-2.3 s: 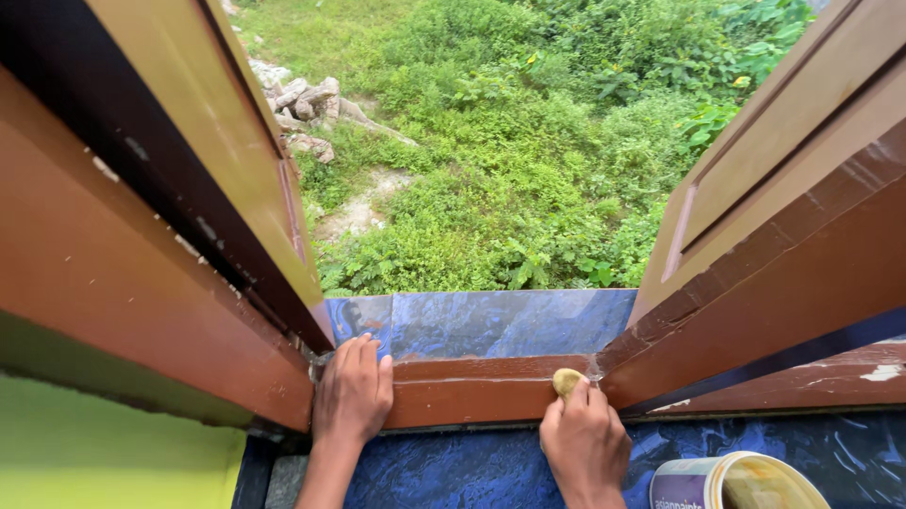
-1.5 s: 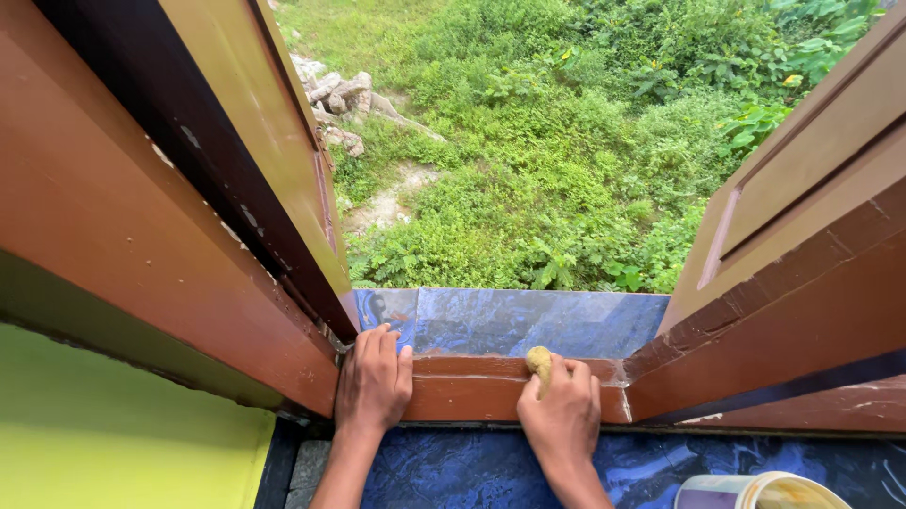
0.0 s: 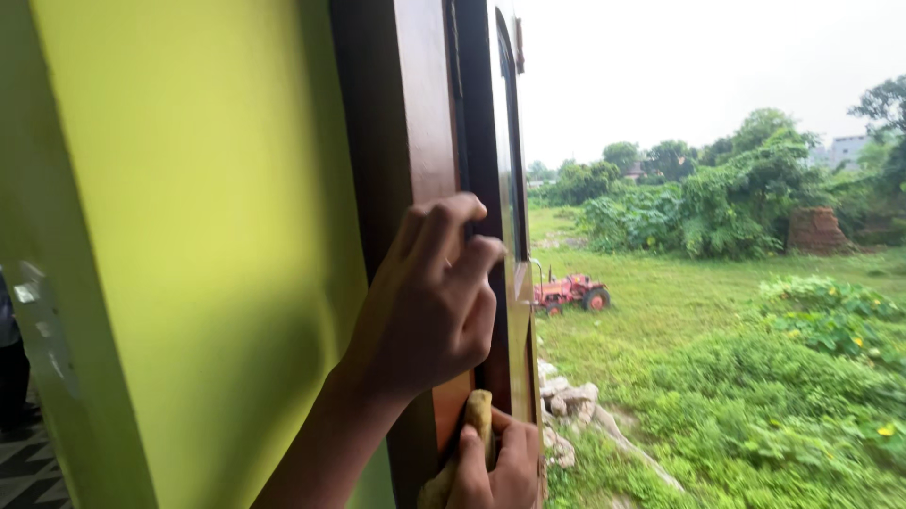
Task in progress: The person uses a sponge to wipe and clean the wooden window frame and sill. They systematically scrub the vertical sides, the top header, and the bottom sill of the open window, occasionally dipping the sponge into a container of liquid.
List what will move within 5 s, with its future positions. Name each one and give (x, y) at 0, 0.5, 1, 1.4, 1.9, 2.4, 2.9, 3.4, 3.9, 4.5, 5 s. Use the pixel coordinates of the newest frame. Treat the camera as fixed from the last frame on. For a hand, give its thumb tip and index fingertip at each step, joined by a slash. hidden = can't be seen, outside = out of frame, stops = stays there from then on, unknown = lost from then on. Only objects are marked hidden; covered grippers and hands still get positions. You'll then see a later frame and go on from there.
yellow sponge: (477, 420) (417, 182) outside outside outside hidden hidden hidden hidden hidden hidden
left hand: (472, 270)/(486, 250) outside outside outside outside unknown
right hand: (472, 434)/(486, 418) (407, 201)/(423, 148) outside outside outside unknown

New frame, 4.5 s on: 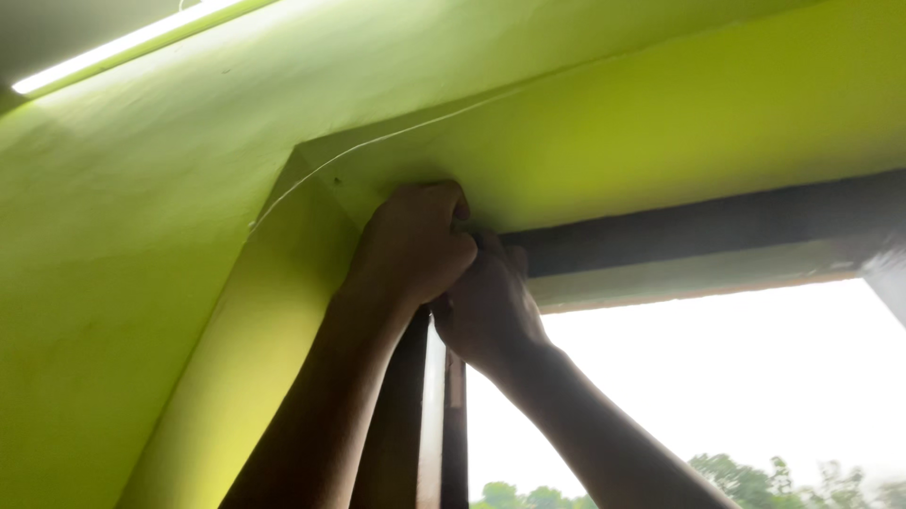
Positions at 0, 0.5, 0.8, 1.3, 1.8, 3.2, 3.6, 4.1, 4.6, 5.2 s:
left hand: (454, 242)/(464, 219) (387, 306)/(412, 298) (361, 395)/(392, 393) outside outside unknown
right hand: (433, 296)/(435, 269) (356, 362)/(370, 335) (326, 476)/(338, 436) outside outside unknown

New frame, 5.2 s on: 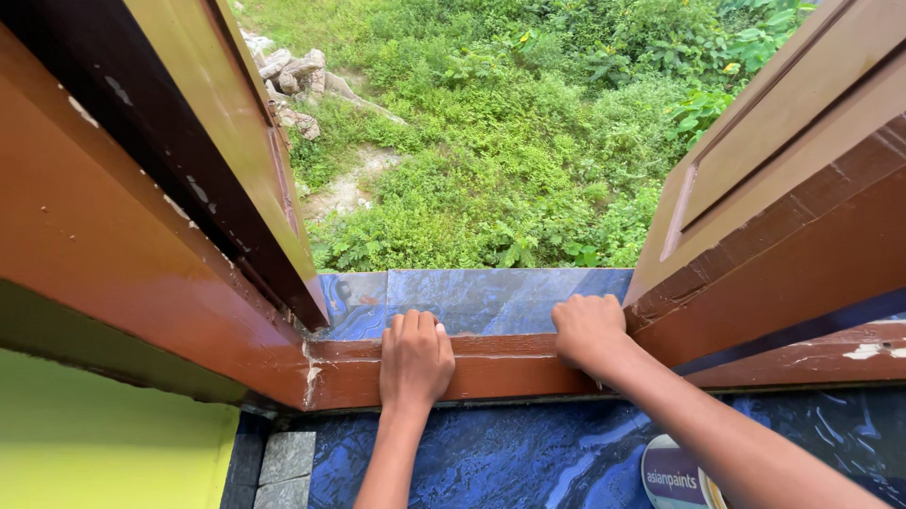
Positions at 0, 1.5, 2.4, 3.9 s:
yellow sponge: hidden (493, 331) (370, 329) (392, 360)
left hand: (441, 327)/(434, 331) (387, 304)/(391, 297) (375, 327)/(365, 310) (375, 326)/(372, 321)
right hand: (565, 337)/(567, 333) (504, 346)/(496, 323) (382, 349)/(368, 325) (410, 391)/(396, 370)

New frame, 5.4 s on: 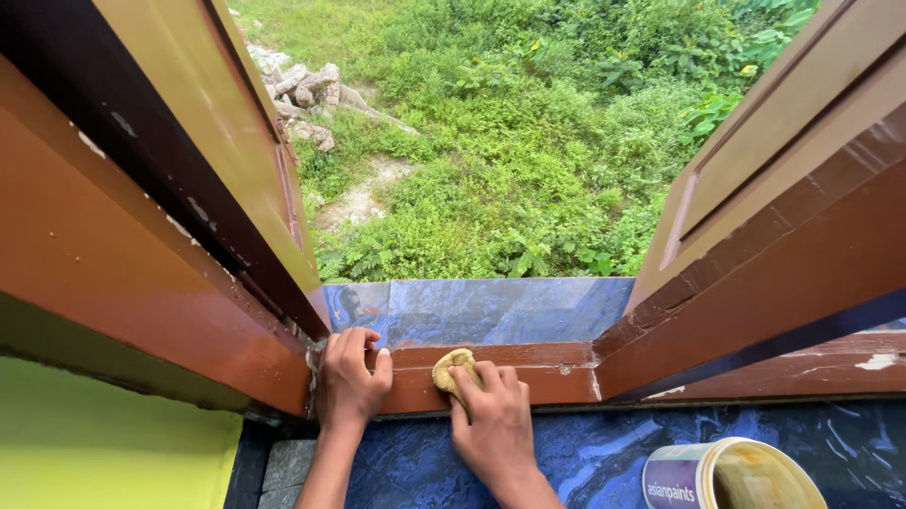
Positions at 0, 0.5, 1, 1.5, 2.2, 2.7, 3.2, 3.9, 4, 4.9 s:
yellow sponge: (454, 370) (613, 361) (744, 312) outside hidden hidden hidden hidden hidden hidden
left hand: (381, 350)/(375, 342) (417, 314)/(415, 305) (714, 181)/(704, 179) outside unknown
right hand: (455, 402)/(454, 372) (613, 397)/(615, 360) (731, 347)/(748, 310) outside unknown

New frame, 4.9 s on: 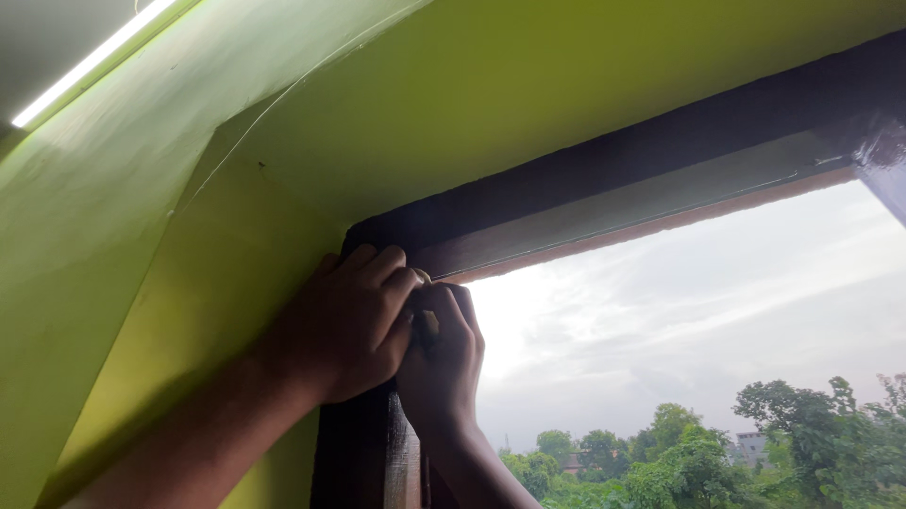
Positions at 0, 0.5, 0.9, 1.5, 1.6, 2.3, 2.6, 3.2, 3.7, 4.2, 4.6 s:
yellow sponge: (423, 294) (433, 386) (372, 452) outside outside hidden hidden hidden hidden hidden hidden
left hand: (407, 324)/(411, 282) (408, 416)/(421, 377) (340, 489)/(361, 446) outside outside outside outside unknown
right hand: (420, 315)/(410, 295) (419, 414)/(423, 396) (351, 502)/(360, 471) outside outside outside outside unknown

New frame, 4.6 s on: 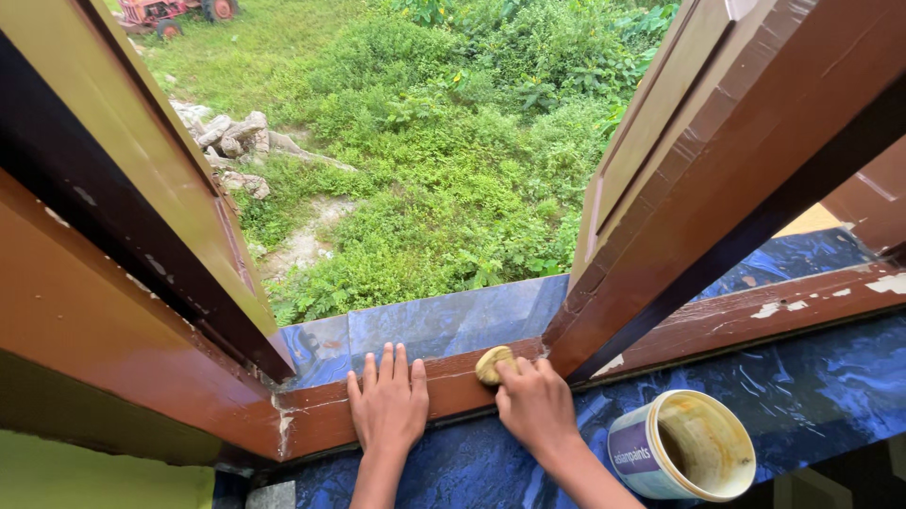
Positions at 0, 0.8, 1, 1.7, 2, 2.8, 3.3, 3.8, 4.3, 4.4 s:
yellow sponge: (494, 365) (558, 314) (612, 232) outside hidden hidden hidden hidden hidden hidden
left hand: (419, 365)/(396, 344) (513, 258)/(505, 234) (574, 231)/(528, 172) outside unknown
right hand: (499, 389)/(496, 371) (589, 334)/(576, 307) (658, 258)/(643, 241) outside outside unknown

